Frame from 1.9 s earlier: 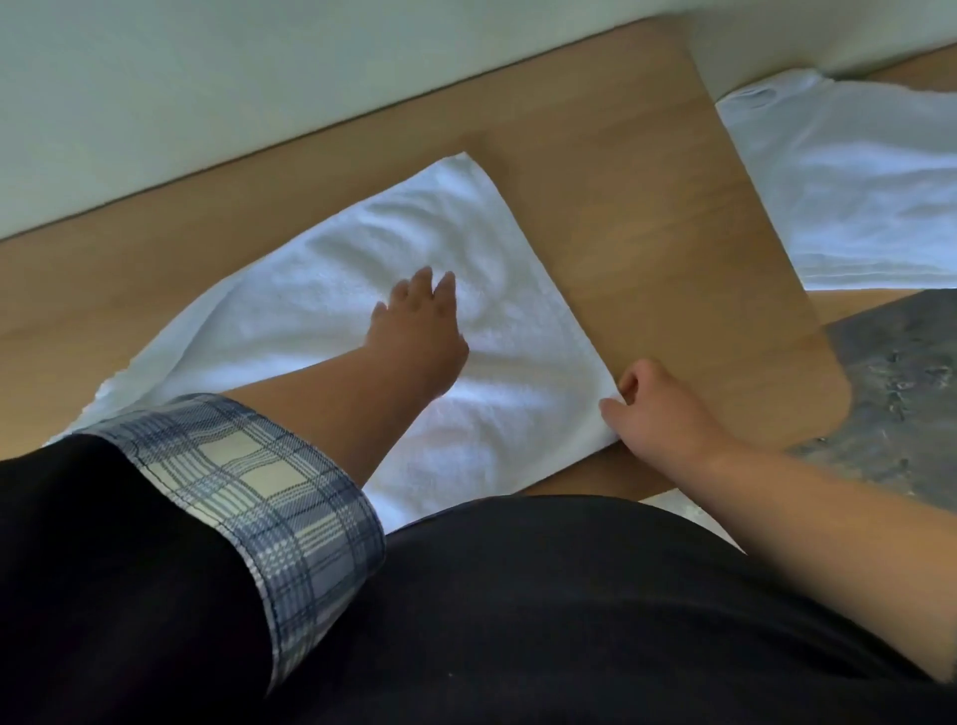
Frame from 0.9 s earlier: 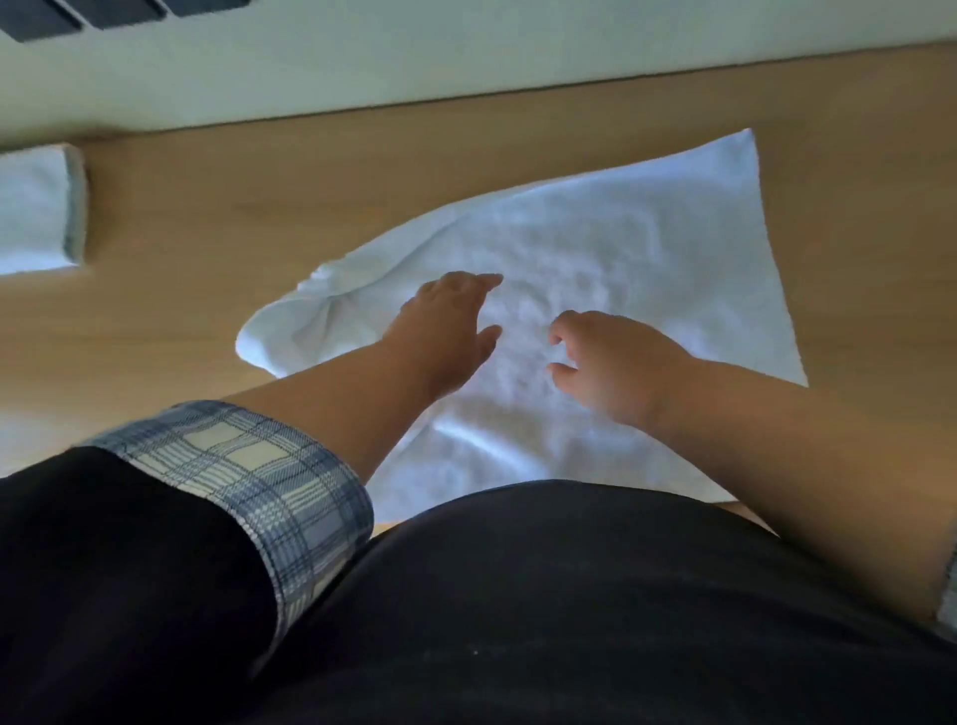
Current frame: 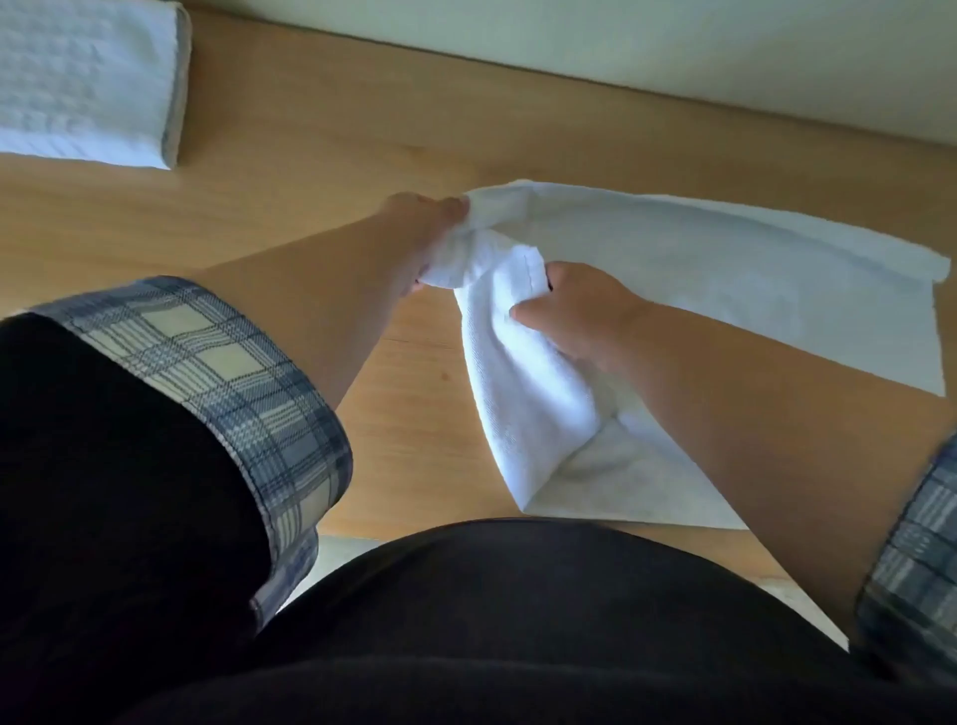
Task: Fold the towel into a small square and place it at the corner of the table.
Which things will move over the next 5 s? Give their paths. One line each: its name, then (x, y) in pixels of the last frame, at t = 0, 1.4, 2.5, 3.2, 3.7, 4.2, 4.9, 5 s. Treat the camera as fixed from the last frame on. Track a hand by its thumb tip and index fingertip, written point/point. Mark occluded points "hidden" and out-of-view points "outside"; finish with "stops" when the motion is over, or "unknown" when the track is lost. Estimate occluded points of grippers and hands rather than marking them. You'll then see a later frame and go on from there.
white hand towel: (673, 336) (616, 367) (642, 307) (734, 323) (722, 331) (693, 332) (704, 362) (695, 359)
left hand: (467, 198)/(458, 214) (450, 229)/(426, 140) (771, 327)/(777, 288) (782, 338)/(800, 292) (827, 406)/(826, 347) (724, 414)/(757, 365) (480, 423)/(466, 360) (445, 419)/(419, 353)
right hand: (518, 310)/(528, 307) (557, 236)/(575, 206) (804, 293)/(814, 269) (910, 241)/(924, 249) (859, 276)/(865, 237) (774, 301)/(774, 253) (516, 399)/(515, 346) (517, 406)/(522, 356)

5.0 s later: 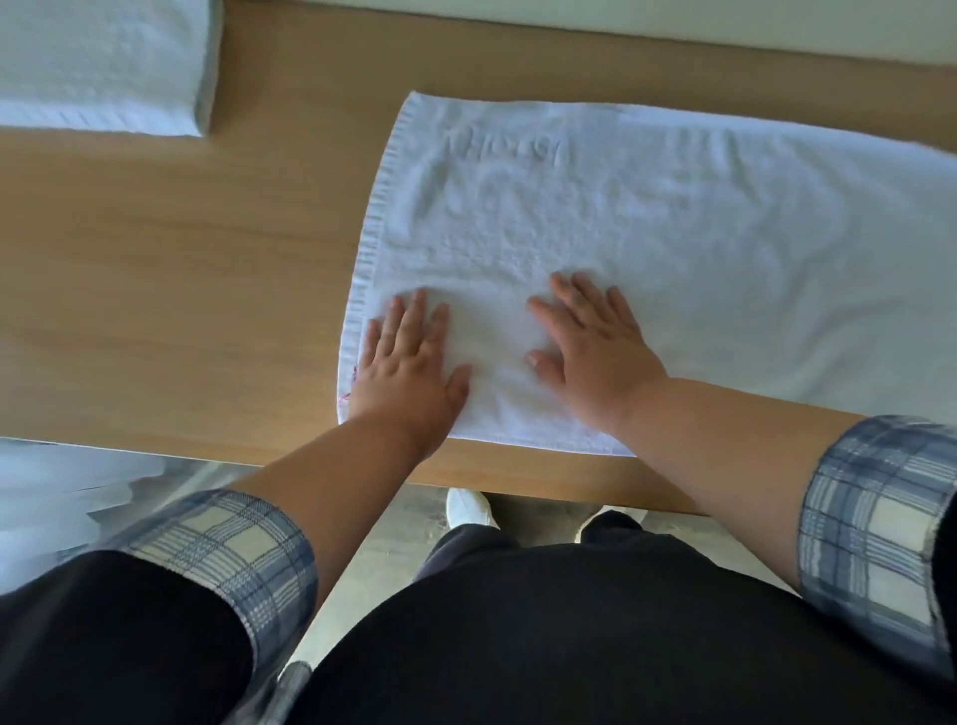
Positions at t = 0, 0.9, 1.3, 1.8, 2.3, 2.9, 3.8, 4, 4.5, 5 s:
white hand towel: (718, 277) (674, 258) (742, 279) (776, 289) (803, 288) (776, 284) (694, 293) (674, 286) (597, 256) (517, 283)
left hand: (462, 362)/(436, 300) (567, 314)/(569, 253) (727, 364)/(766, 303) outside/(956, 343) outside outside (879, 387)/(897, 321) (838, 385)/(850, 316) (680, 321)/(722, 229) (392, 343)/(422, 261)
right hand: (536, 351)/(540, 303) (622, 334)/(631, 278) (867, 372)/(891, 325) outside outside outside (860, 147)/(907, 60) (810, 145)/(852, 61) (651, 73)/outside (406, 132)/(418, 61)

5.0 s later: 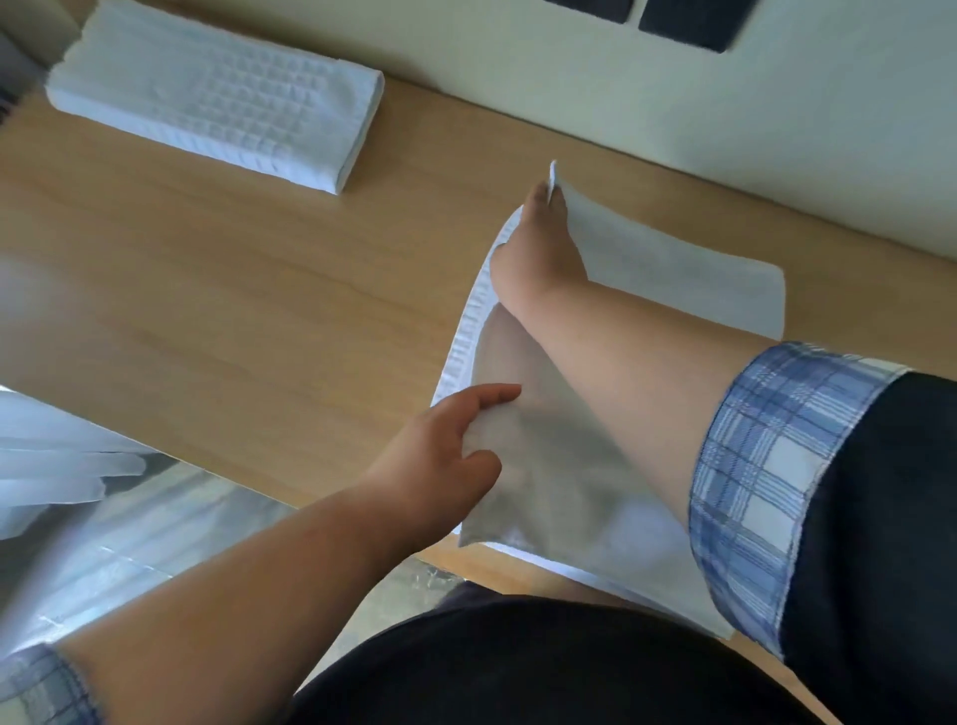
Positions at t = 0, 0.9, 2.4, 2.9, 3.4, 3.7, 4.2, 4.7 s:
white hand towel: (591, 404) (609, 394) (601, 380) (603, 384) (578, 398) (585, 402) (589, 390) (603, 387)
left hand: (478, 457)/(525, 391) (556, 451)/(536, 385) (575, 471)/(560, 404) (615, 480)/(584, 426) (613, 489)/(584, 429) (611, 491)/(581, 431) (614, 481)/(583, 425) (621, 476)/(589, 418)
right hand: (523, 244)/(550, 184) (636, 339)/(650, 297) (642, 417)/(641, 362) (630, 414)/(633, 363) (577, 317)/(562, 255) (591, 332)/(575, 267) (656, 305)/(661, 246) (711, 437)/(690, 375)

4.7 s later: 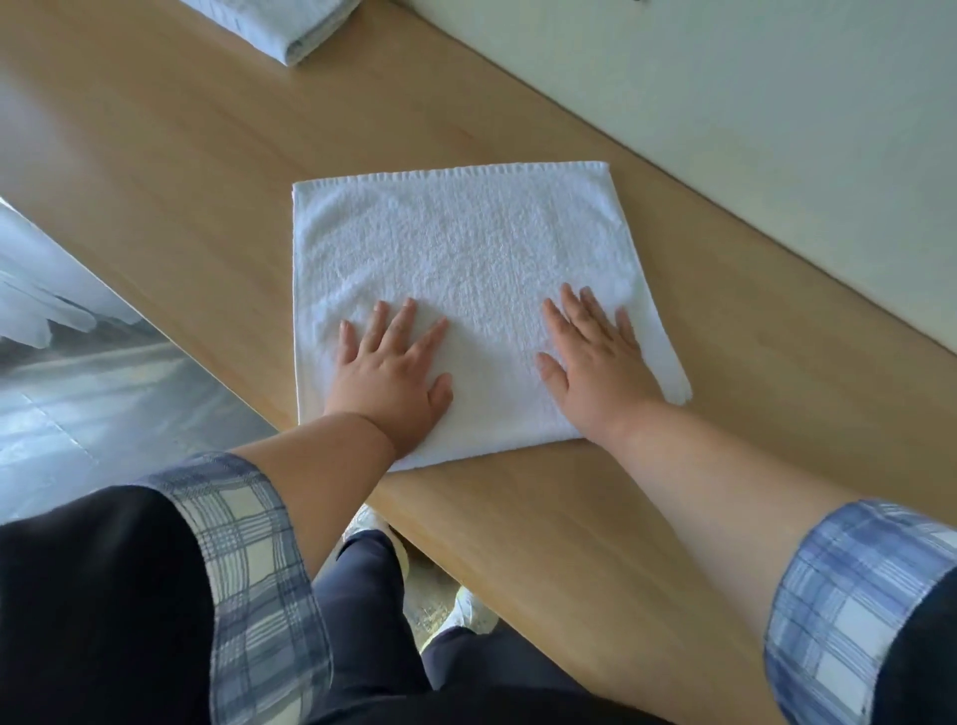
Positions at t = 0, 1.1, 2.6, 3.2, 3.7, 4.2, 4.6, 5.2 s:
white hand towel: (476, 306) (533, 314) (544, 285) (565, 295) (564, 282) (560, 290) (561, 289) (563, 299)
left hand: (443, 367)/(438, 314) (414, 418)/(446, 352) (406, 152)/(402, 167) (478, 159)/(464, 152) (420, 202)/(397, 212) (412, 217)/(402, 183) (417, 236)/(448, 205) (496, 249)/(506, 204)
right hand: (539, 354)/(548, 304) (576, 500)/(641, 442) (765, 405)/(758, 399) (749, 339)/(760, 340) (718, 394)/(735, 399) (717, 411)/(745, 406) (706, 374)/(747, 381) (642, 332)/(694, 313)

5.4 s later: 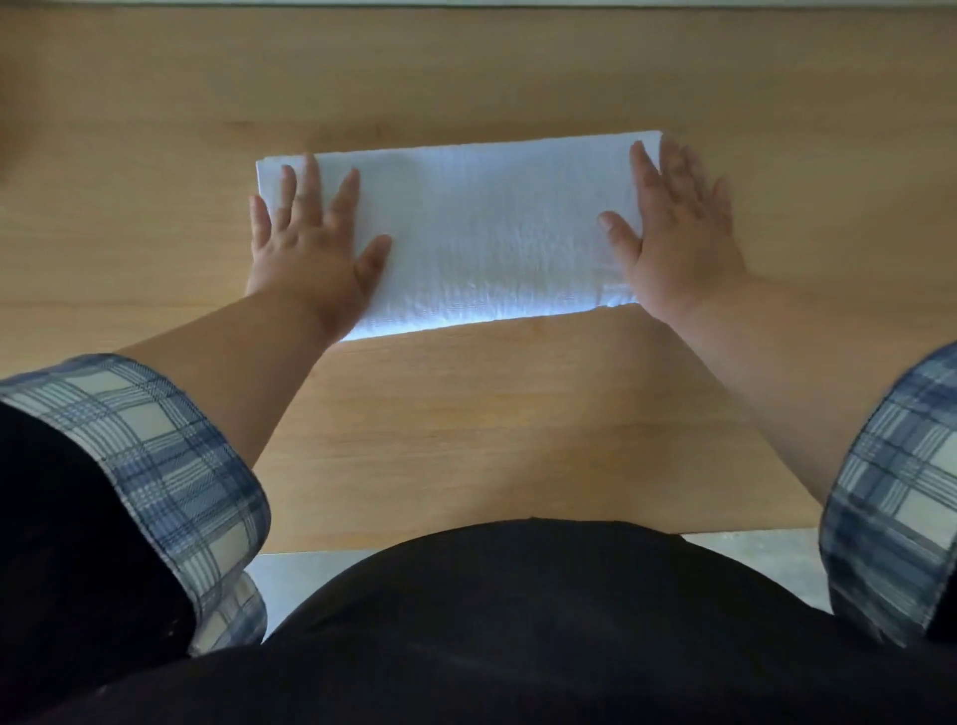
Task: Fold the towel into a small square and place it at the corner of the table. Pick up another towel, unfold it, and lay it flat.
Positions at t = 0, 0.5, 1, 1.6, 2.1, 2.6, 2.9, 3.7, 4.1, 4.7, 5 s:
white hand towel: (471, 235) (472, 239) (472, 233) (485, 223) (328, 261) outside outside outside outside outside outside
left hand: (382, 238)/(349, 172) (317, 338)/(340, 261) (340, 266)/(267, 305) (362, 263)/(331, 250) (120, 285)/(36, 234) outside outside outside outside outside outside
right hand: (603, 217)/(637, 152) (683, 300)/(677, 260) (632, 259)/(718, 259) (612, 247)/(622, 210) (481, 236)/(541, 152) outside/(74, 96) outside outside outside outside outside

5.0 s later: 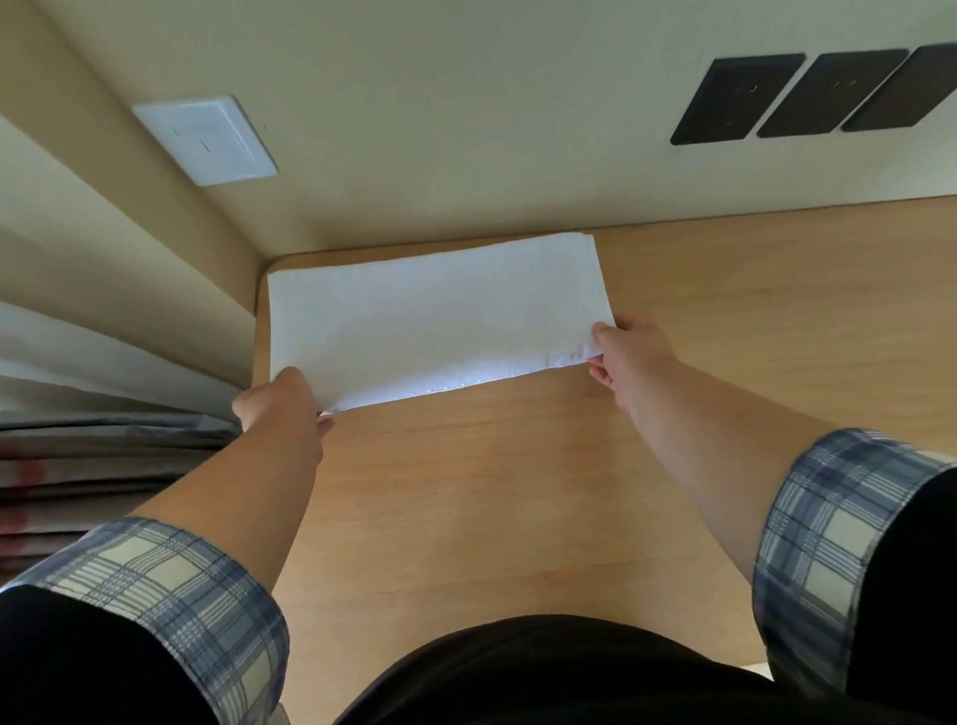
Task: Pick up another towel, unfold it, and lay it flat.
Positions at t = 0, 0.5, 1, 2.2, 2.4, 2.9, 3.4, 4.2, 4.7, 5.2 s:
left hand: (294, 382)/(281, 379) (284, 371)/(261, 381) (310, 343)/(258, 330) outside outside outside outside outside outside outside
right hand: (600, 331)/(592, 315) (627, 320)/(610, 311) (605, 375)/(600, 330) outside outside outside outside outside outside outside

